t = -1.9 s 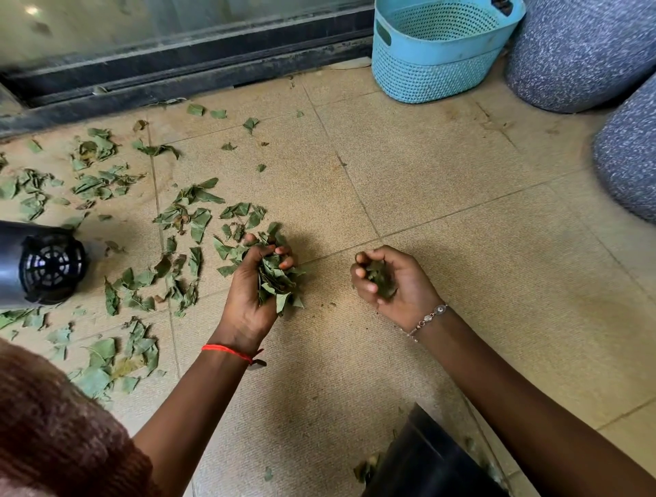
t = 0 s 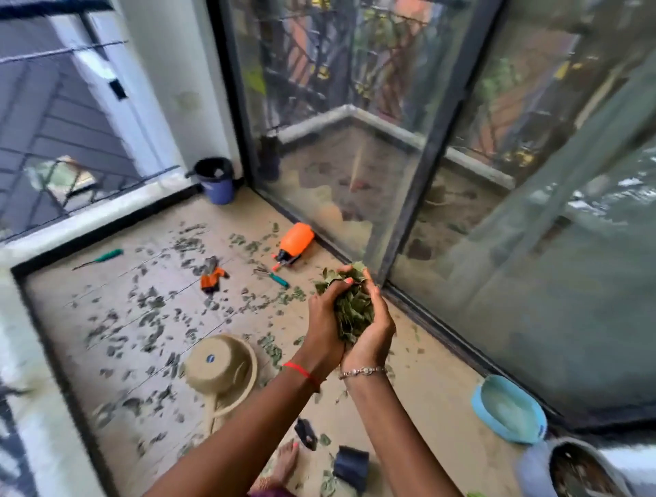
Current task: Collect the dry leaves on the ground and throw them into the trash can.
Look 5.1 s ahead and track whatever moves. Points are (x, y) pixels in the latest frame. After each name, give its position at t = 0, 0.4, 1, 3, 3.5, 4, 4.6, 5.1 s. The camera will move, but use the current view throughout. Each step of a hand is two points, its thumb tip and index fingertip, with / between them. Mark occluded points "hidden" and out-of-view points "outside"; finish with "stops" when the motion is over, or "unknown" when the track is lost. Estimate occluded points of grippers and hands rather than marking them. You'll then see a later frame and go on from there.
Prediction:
bunch of dry green leaves: hidden (231, 322) (83, 294) (216, 165) (218, 174) (211, 179) stops

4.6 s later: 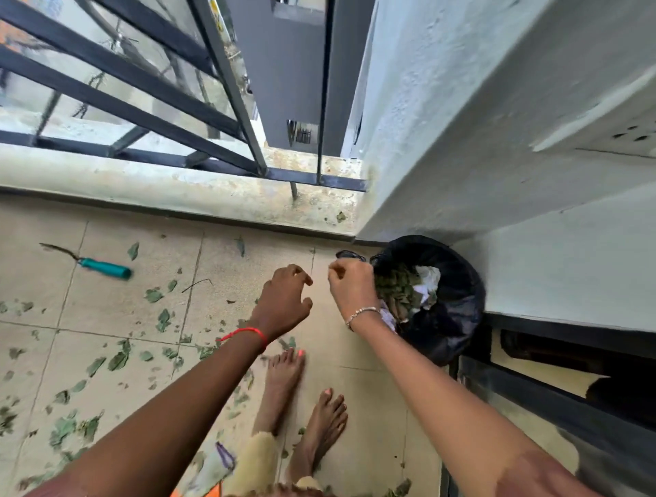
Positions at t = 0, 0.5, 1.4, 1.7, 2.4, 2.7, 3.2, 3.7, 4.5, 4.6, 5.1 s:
left hand: (308, 296)/(309, 279) (291, 272)/(292, 259) (315, 288)/(316, 270) (316, 293)/(311, 263) unknown
right hand: (333, 270)/(326, 273) (341, 222)/(338, 206) (401, 276)/(399, 266) (375, 272)/(373, 269) unknown

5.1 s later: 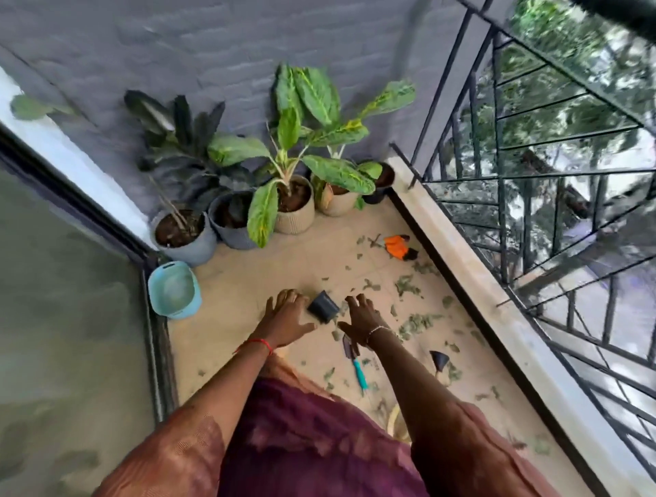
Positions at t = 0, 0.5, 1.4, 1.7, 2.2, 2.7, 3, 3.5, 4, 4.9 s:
left hand: (316, 321)/(306, 295) (302, 214)/(309, 203) (329, 230)/(333, 232) (324, 242)/(330, 246) (290, 291)/(299, 296) (291, 301)/(304, 304) (291, 301)/(304, 305) (291, 307)/(308, 305) (289, 306)/(304, 303) (302, 298)/(316, 295)
right hand: (339, 322)/(347, 297) (325, 221)/(341, 221) (347, 266)/(352, 273) (330, 297)/(340, 302) (300, 317)/(309, 318) (298, 316)/(307, 313) (302, 316)/(313, 315) (309, 318)/(318, 323) (307, 319)/(316, 320) (342, 323)/(345, 321)

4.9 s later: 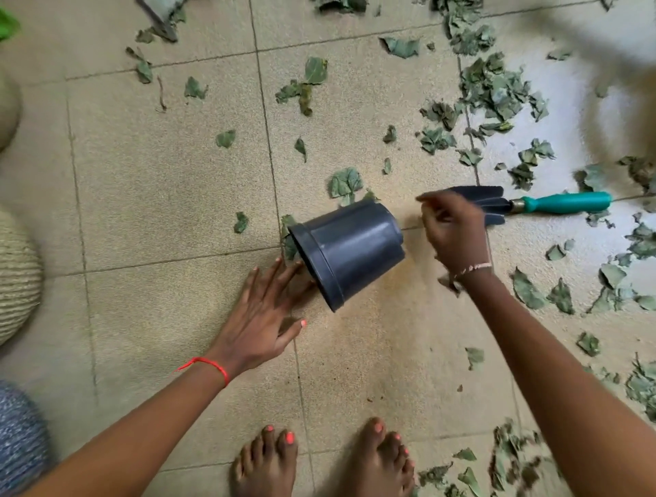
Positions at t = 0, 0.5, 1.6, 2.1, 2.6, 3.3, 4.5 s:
bunch of dry green leaves: (345, 184) (345, 190) (311, 170) stops
left hand: (305, 318)/(303, 270) (274, 250)/(281, 232) (298, 265)/(289, 213) (288, 239)/(291, 216) (286, 219)/(297, 208) (285, 223)/(292, 196) (280, 219)/(290, 195)
right hand: (426, 208)/(418, 199) (365, 210)/(344, 195) (316, 204)/(292, 206) (326, 223)/(309, 220) (354, 202)/(356, 197) (360, 227)/(359, 217) (344, 205)/(356, 192)

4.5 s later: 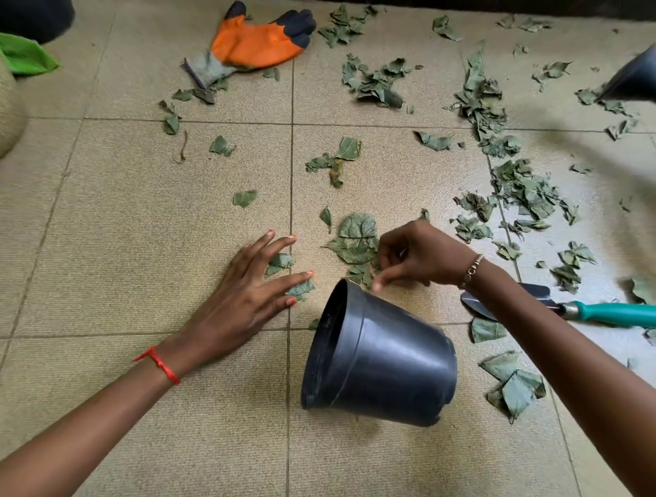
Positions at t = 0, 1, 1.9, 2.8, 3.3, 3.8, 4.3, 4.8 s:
bunch of dry green leaves: (355, 246) (305, 221) (296, 195) (307, 186) (308, 186) (308, 191) (309, 183) (312, 192)
left hand: (296, 294)/(309, 268) (292, 230)/(264, 172) (241, 203)/(238, 173) (215, 108)/(220, 104) (244, 120)/(230, 86) (252, 119)/(261, 114) (277, 118)/(267, 96) (295, 159)/(315, 156)
right hand: (372, 287)/(387, 273) (310, 260)/(305, 184) (278, 207)/(265, 178) (301, 176)/(318, 130) (302, 176)/(319, 133) (301, 176)/(321, 137) (302, 176)/(323, 138) (310, 166)/(340, 128)

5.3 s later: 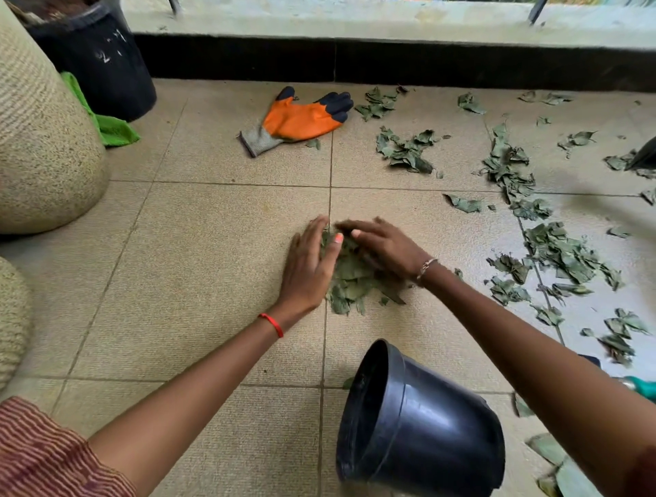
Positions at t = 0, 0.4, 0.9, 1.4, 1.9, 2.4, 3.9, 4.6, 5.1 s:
bunch of dry green leaves: (352, 275) (340, 276) (341, 267) (311, 270) (354, 219) (320, 251) (306, 259) (351, 272) (347, 270)
left hand: (338, 236)/(328, 212) (341, 288)/(320, 207) (339, 252)/(313, 205) (297, 231)/(305, 222) (296, 223)/(320, 225) (321, 210)/(353, 208) (306, 224)/(308, 238) (352, 240)/(370, 247) (347, 236)/(365, 235)
right hand: (348, 235)/(336, 223) (403, 317)/(393, 243) (354, 304)/(346, 224) (301, 283)/(307, 251) (334, 206)/(343, 215) (310, 233)/(323, 225) (373, 301)/(349, 292) (372, 243)/(362, 236) (419, 249)/(394, 228)

